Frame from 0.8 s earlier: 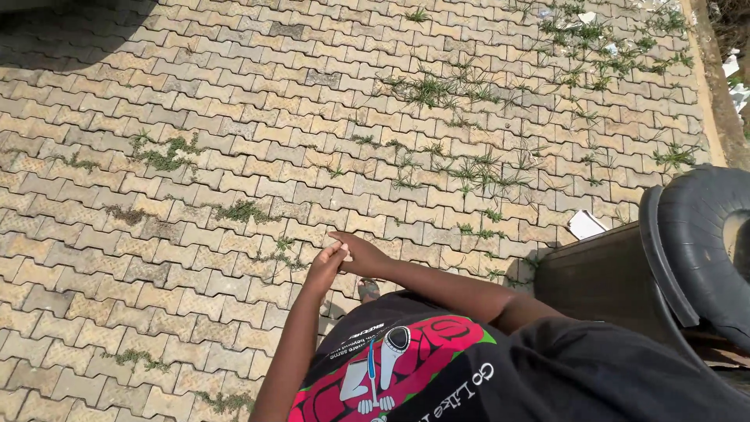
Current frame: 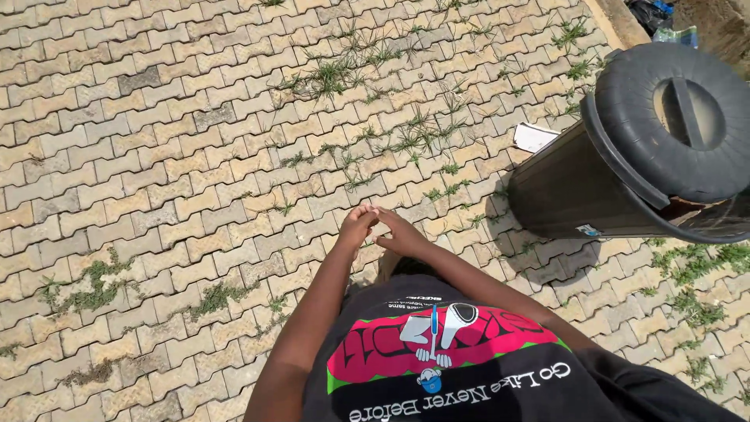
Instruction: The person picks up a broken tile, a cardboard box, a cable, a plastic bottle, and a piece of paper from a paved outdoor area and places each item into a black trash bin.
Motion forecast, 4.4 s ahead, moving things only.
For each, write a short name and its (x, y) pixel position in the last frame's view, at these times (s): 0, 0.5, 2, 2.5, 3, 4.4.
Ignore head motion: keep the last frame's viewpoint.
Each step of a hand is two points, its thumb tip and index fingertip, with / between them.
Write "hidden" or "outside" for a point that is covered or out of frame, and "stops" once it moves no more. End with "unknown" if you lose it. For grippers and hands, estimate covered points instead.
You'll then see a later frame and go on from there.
flat white cardboard box: (536, 138) (536, 138) hidden hidden hidden (473, 88)
left hand: (377, 212)/(375, 209) (426, 135)/(420, 136) (472, 90)/(469, 90) (470, 116)/(467, 116) (468, 107)/(463, 113) (462, 121)/(461, 131)
right hand: (374, 242)/(370, 214) (430, 150)/(426, 129) (489, 129)/(495, 122) unknown

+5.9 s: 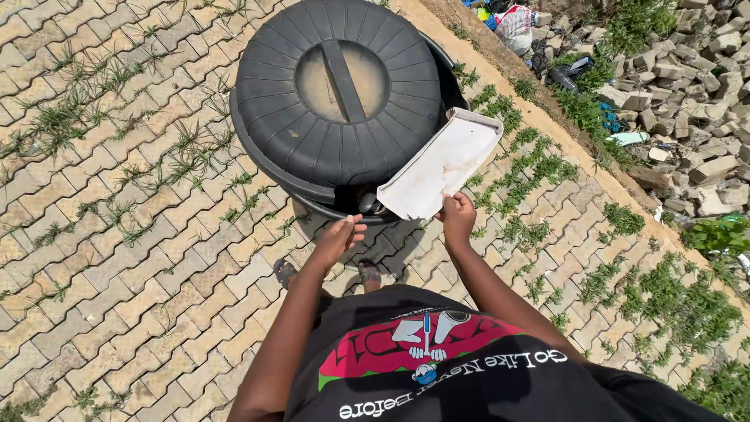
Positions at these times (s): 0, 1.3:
flat white cardboard box: (441, 165) (410, 181)
left hand: (349, 218)/(359, 218) (338, 282)/(345, 273)
right hand: (447, 199)/(446, 193) (416, 214)/(413, 211)

